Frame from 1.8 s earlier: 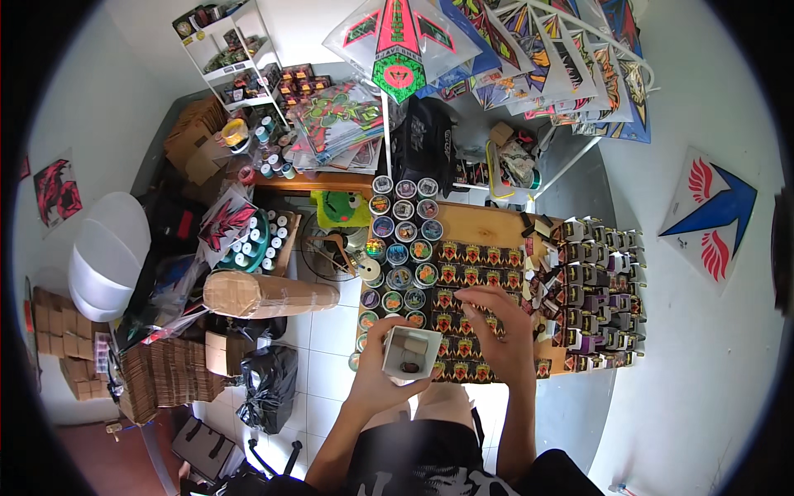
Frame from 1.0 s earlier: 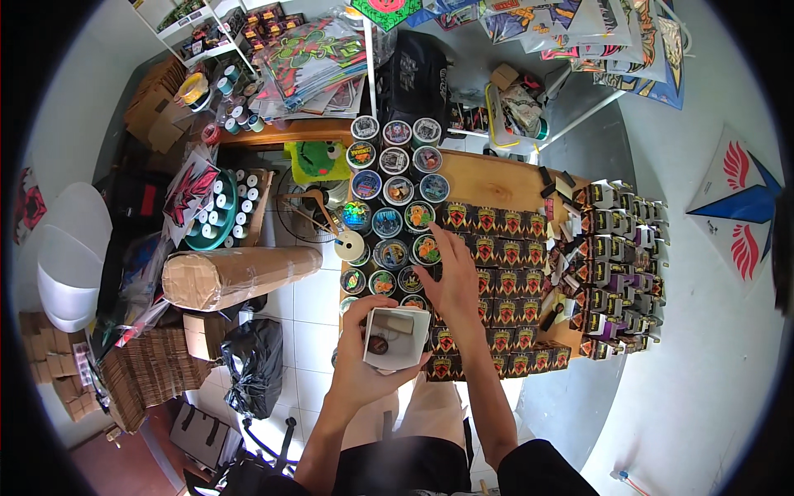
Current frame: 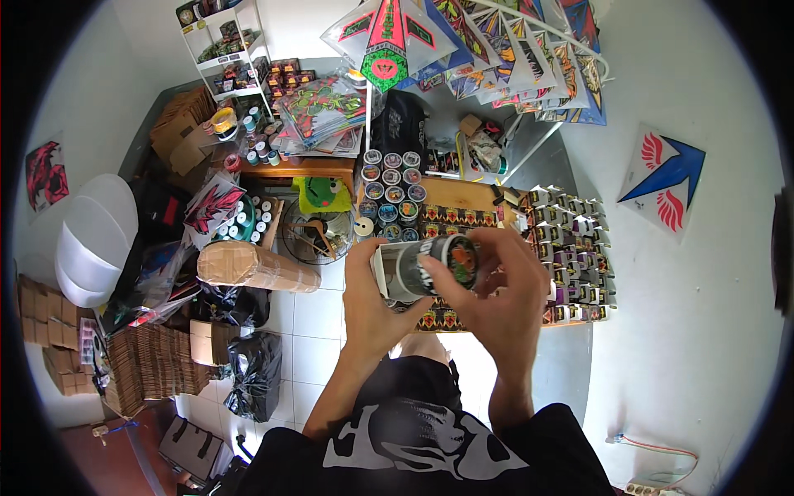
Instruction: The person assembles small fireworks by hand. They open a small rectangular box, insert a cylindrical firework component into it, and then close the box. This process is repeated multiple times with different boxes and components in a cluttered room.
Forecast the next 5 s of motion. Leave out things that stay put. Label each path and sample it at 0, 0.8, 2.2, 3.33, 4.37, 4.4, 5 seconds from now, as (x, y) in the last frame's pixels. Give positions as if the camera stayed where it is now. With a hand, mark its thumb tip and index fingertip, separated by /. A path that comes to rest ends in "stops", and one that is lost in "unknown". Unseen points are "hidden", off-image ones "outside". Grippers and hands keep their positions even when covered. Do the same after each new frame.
small black printed box with red shield logo: (397, 273) (393, 279) (422, 287) (408, 292) (412, 298) (413, 299) (418, 302)
cylindrical canister with green and orange lid: (442, 264) (402, 277) (434, 294) (439, 302) (443, 311) (445, 312) (432, 317)
left hand: (429, 293)/(382, 242) (436, 294)/(377, 243) (444, 304)/(403, 247) (440, 315)/(397, 252) (446, 327)/(404, 259) stops
right hand: (428, 263)/(470, 245) (406, 268)/(422, 251) (427, 321)/(457, 274) (437, 326)/(473, 271) (439, 333)/(472, 281) (440, 335)/(474, 281) (424, 344)/(437, 306)

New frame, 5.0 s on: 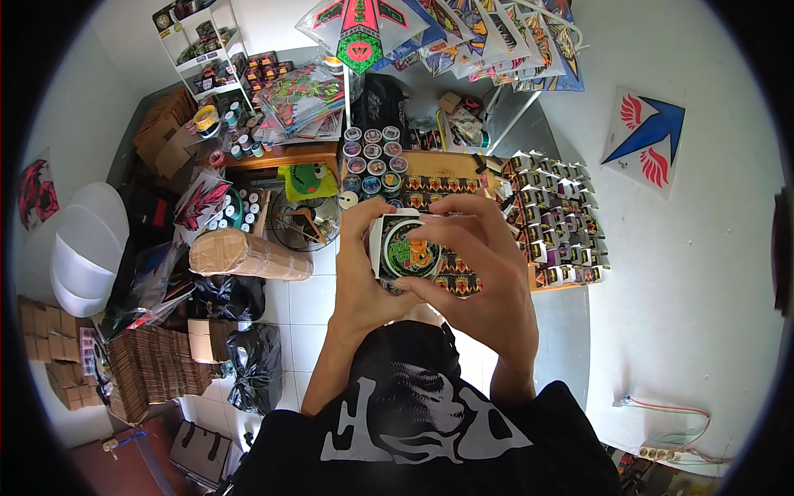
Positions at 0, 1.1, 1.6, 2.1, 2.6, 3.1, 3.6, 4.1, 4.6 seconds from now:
small black printed box with red shield logo: (401, 248) (409, 266) (401, 257) (406, 255) (401, 258) (400, 253) (402, 254) (406, 253) (413, 249)
cylindrical canister with green and orange lid: (412, 250) (412, 270) (423, 263) (430, 256) (449, 243) (412, 255) (405, 253) (407, 249) (415, 248)
left hand: (429, 276)/(382, 206) (433, 288)/(394, 222) (437, 287)/(397, 216) (442, 288)/(402, 214) (441, 287)/(397, 212) (435, 286)/(390, 209) (433, 284)/(385, 212) (432, 276)/(389, 211) (439, 275)/(398, 212)
right hand: (408, 284)/(416, 238) (418, 292)/(414, 241) (431, 291)/(427, 234) (438, 292)/(431, 237) (455, 276)/(461, 226) (416, 288)/(400, 247) (410, 284)/(411, 233) (404, 273)/(421, 229) (417, 271)/(430, 227)

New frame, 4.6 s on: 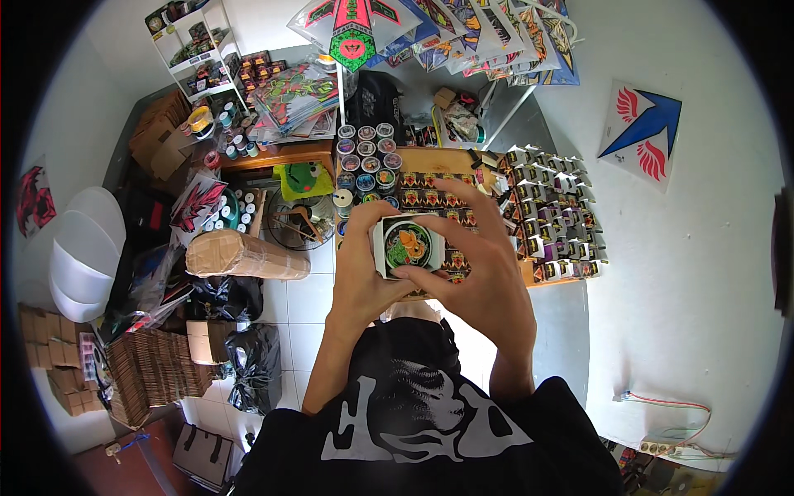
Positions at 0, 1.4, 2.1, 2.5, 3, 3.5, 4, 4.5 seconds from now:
small black printed box with red shield logo: (406, 247) (416, 251) (413, 256) (410, 259) (408, 264) (412, 262) (420, 255) (414, 260)
cylindrical canister with green and orange lid: (407, 246) (418, 250) (418, 261) (409, 263) (408, 264) (405, 265) hidden hidden
left hand: (433, 272)/(390, 209) (434, 273)/(397, 215) (433, 282)/(396, 219) (436, 291)/(391, 221) (447, 312)/(393, 222) (446, 309)/(392, 219) (427, 302)/(402, 245) (422, 298)/(414, 262)
right hand: (410, 269)/(422, 224) (423, 279)/(439, 234) (419, 288)/(424, 242) (415, 292)/(408, 244) (443, 262)/(437, 214) (426, 268)/(425, 202) (437, 273)/(423, 211) (422, 285)/(413, 216)

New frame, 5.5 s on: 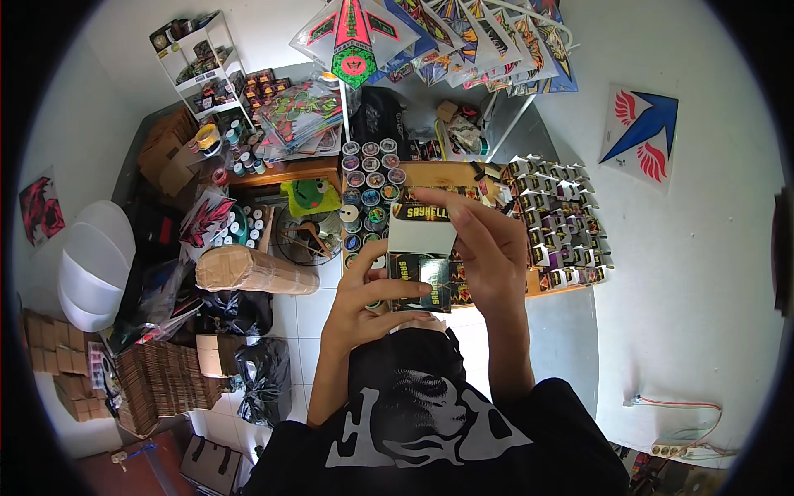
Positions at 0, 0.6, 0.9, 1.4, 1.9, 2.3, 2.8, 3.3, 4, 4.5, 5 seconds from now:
small black printed box with red shield logo: (419, 273) (432, 275) (436, 278) (425, 274) (397, 260) (421, 259) (421, 258) (420, 259) (410, 259) (407, 261) (403, 262)
left hand: (428, 319)/(428, 288) (435, 325)/(439, 293) (438, 326)/(441, 293) (425, 317)/(429, 283) (412, 293)/(354, 221) (428, 301)/(376, 219) (428, 301)/(377, 218) unknown
right hand: (457, 208)/(423, 196) (427, 220)/(418, 209) (436, 218)/(427, 207) (436, 221)/(408, 206) (430, 263)/(414, 245) (453, 281)/(443, 260) (453, 292)/(443, 272) (448, 295)/(437, 272) (439, 299)/(429, 272) (420, 283)/(415, 276) (417, 300)/(402, 278)

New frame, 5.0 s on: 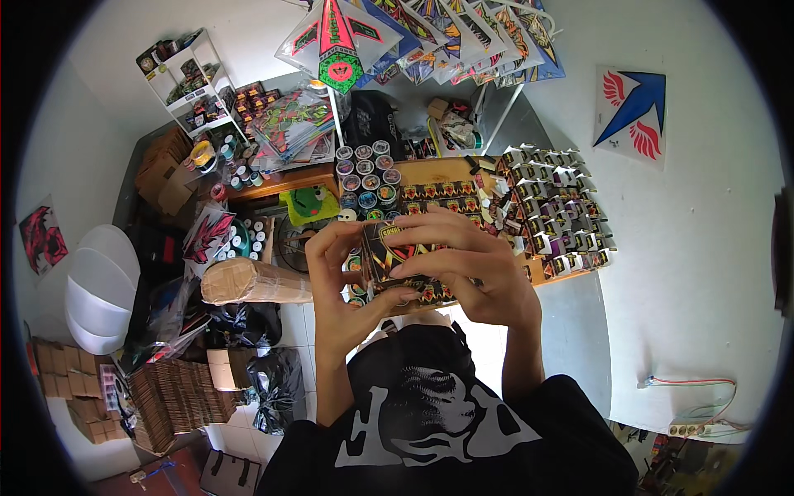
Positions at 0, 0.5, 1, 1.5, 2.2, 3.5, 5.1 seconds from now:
small black printed box with red shield logo: (399, 258) (397, 248) (455, 240) (570, 263) (573, 287) (527, 278) (535, 269)
left hand: (417, 295)/(346, 223) (410, 287)/(366, 227) (444, 263)/(433, 218) (566, 282)/(560, 250) (564, 301)/(564, 269) (528, 291)/(527, 266) (549, 289)/(549, 270)
right hand: (416, 294)/(398, 274) (420, 256)/(403, 220) (475, 250)/(459, 212) (590, 275)/(564, 237) (573, 303)/(569, 266) (529, 291)/(526, 266) (559, 281)/(559, 274)

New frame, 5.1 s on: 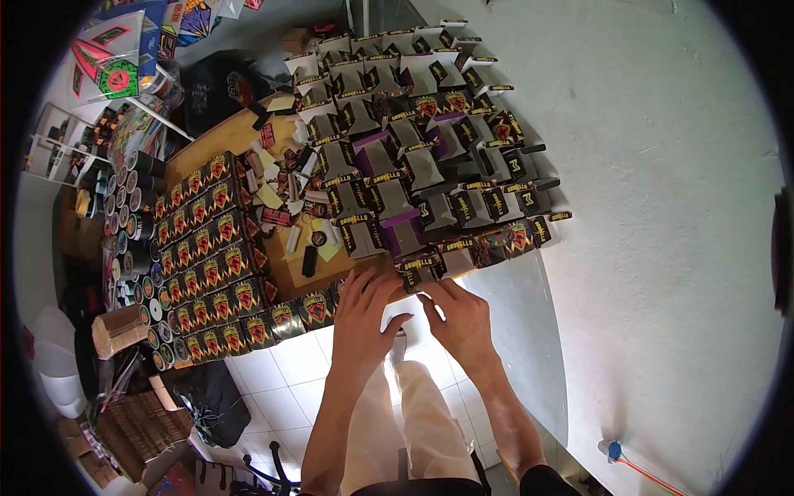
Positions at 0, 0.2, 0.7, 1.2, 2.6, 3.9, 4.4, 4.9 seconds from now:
small black printed box with yellow lettering: (419, 272) (420, 273) (423, 289) outside hidden hidden hidden hidden
left hand: (406, 315)/(396, 282) (409, 312)/(399, 285) (409, 330)/(388, 291) outside unknown
right hand: (427, 298)/(423, 285) (429, 298)/(426, 288) (435, 331)/(424, 319) unknown

